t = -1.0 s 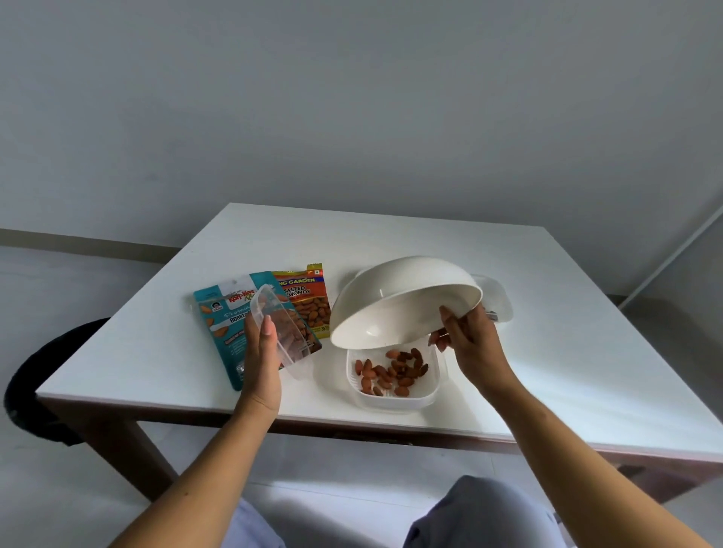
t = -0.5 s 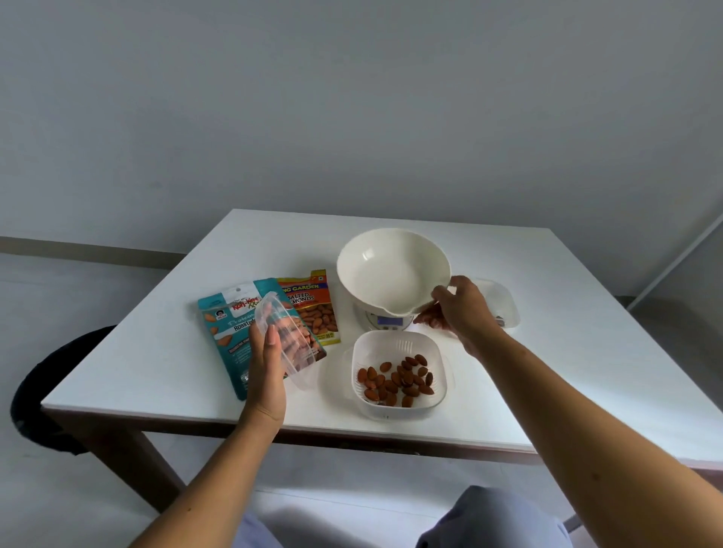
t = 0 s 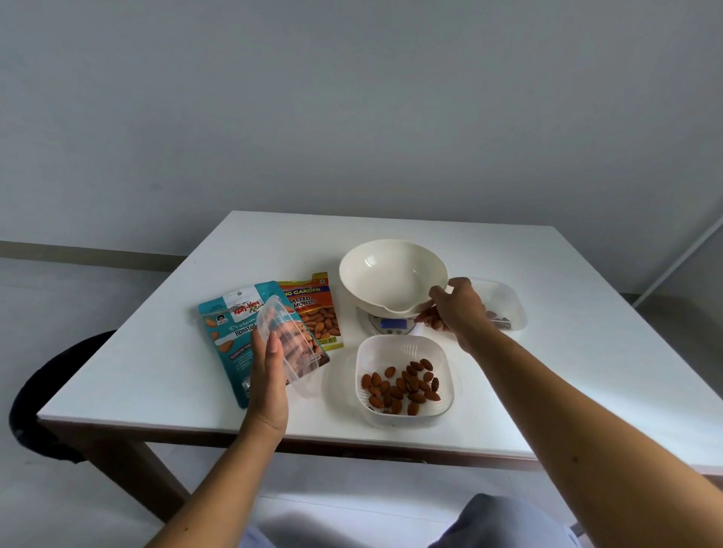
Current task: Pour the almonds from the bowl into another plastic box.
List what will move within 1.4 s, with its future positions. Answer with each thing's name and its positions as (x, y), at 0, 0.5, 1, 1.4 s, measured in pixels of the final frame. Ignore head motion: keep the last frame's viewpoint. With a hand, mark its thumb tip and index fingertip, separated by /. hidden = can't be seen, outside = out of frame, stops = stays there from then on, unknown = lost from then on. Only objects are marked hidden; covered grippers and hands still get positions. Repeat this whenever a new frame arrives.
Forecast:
clear plastic lid: (289, 342) (289, 342) (379, 349) (414, 375)
left hand: (277, 333)/(269, 310) (277, 331)/(268, 311) (410, 395)/(388, 316) (439, 425)/(420, 330)
right hand: (430, 289)/(445, 285) (432, 278)/(447, 277) (459, 365)/(450, 379) (460, 366)/(453, 382)

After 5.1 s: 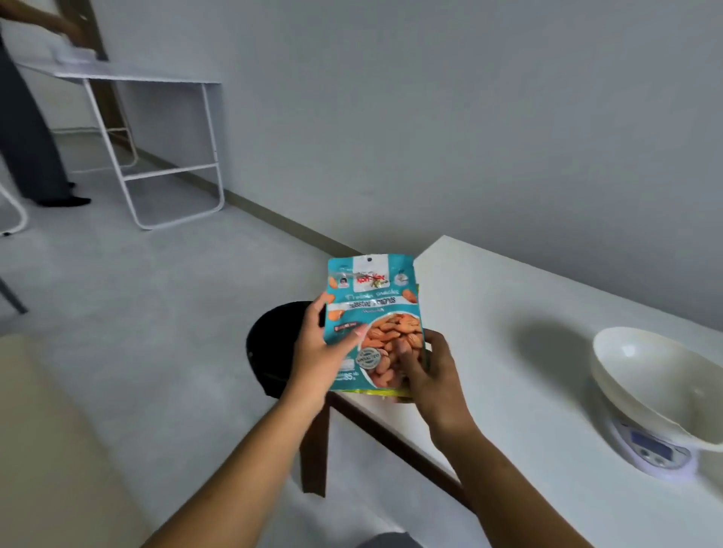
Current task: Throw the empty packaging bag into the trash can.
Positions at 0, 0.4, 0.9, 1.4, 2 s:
teal almond bag: (374, 323) (247, 326) (303, 349) hidden hidden
left hand: (366, 327)/(339, 297) (229, 329)/(226, 316) (253, 328)/(255, 332) (329, 302)/(337, 293) (567, 454)/(549, 436)
right hand: (401, 340)/(404, 336) (248, 346)/(243, 339) (264, 333)/(278, 336) (393, 333)/(390, 322) (649, 495)/(673, 454)

